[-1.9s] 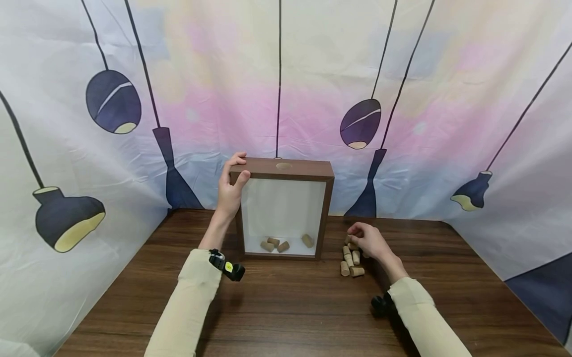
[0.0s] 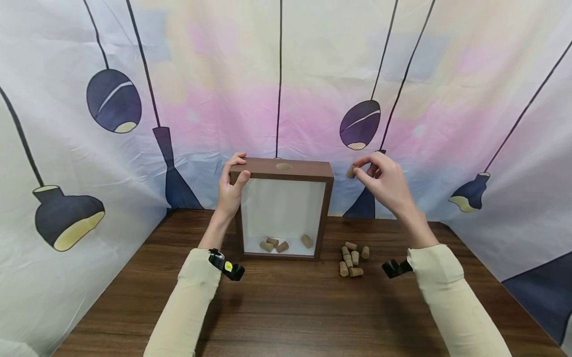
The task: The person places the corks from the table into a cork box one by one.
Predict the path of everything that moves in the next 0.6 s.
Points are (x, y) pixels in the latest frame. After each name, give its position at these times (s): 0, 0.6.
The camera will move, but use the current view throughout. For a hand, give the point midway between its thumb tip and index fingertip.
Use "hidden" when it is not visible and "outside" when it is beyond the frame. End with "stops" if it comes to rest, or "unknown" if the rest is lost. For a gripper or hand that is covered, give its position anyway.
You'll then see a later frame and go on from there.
tan cork: (351, 172) (326, 150)
right hand: (348, 168) (321, 145)

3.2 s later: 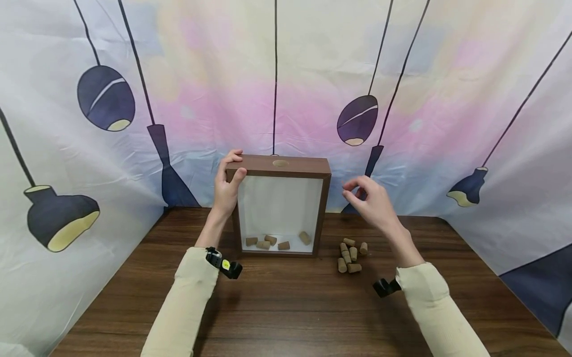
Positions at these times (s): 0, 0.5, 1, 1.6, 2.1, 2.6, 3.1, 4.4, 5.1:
tan cork: (364, 248) (364, 248) (364, 248) (366, 249) (366, 248) (363, 239) (359, 224) (327, 173) (298, 160)
right hand: (337, 191) (345, 216) (352, 235) (356, 247) (357, 247) (353, 236) (347, 225) (316, 177) (286, 163)

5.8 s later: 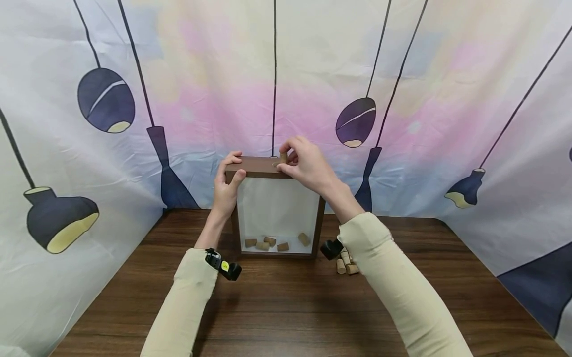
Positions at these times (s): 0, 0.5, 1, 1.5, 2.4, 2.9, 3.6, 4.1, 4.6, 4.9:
tan cork: (283, 159) (292, 240) stops
tan cork: (348, 243) (348, 243) (348, 243) (348, 243) (348, 243) (348, 243) (348, 243) (351, 231) (353, 221) (351, 215)
right hand: (272, 161) (271, 158) (303, 162) (331, 175) (343, 226) (347, 238) (346, 243) (350, 232) (350, 224) (351, 218)

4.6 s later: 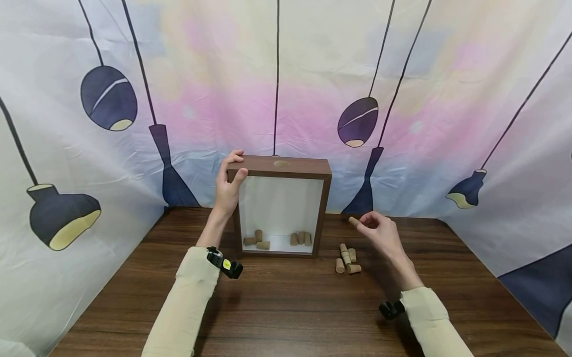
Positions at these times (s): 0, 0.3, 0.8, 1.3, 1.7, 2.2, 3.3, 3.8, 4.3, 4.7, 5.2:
tan cork: (354, 221) (353, 215) (350, 192) (344, 168) (325, 156) (295, 154) (281, 162) (281, 161) (254, 239) stops
right hand: (352, 224) (352, 218) (349, 194) (344, 169) (325, 157) (295, 155) (277, 158) (271, 167) (277, 167) (304, 165) (329, 176)

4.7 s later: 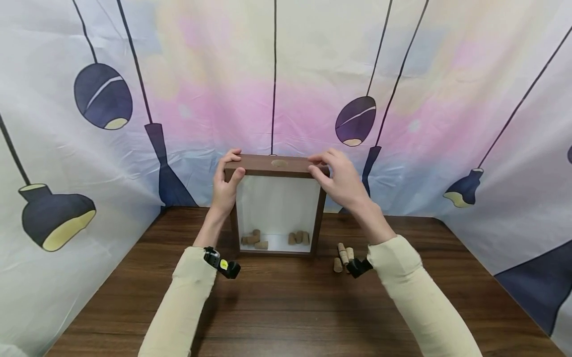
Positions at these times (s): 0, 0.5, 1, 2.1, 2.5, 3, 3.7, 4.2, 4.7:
pale cork: (350, 254) (350, 254) (350, 254) (350, 254) (350, 254) (350, 253) (352, 237) (349, 216) (344, 193)
right hand: (302, 164) (327, 175) (339, 198) (343, 243) (345, 252) (345, 252) (348, 238) (347, 217) (343, 195)

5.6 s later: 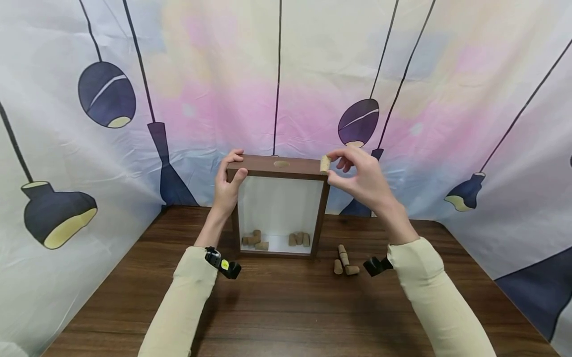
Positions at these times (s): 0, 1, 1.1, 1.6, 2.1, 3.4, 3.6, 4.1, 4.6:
pale cork: (325, 164) (283, 163) (281, 163) (268, 234) stops
right hand: (322, 165) (273, 162) (271, 162) (286, 160) (323, 168) (334, 242) (334, 245) (333, 248) (335, 242)

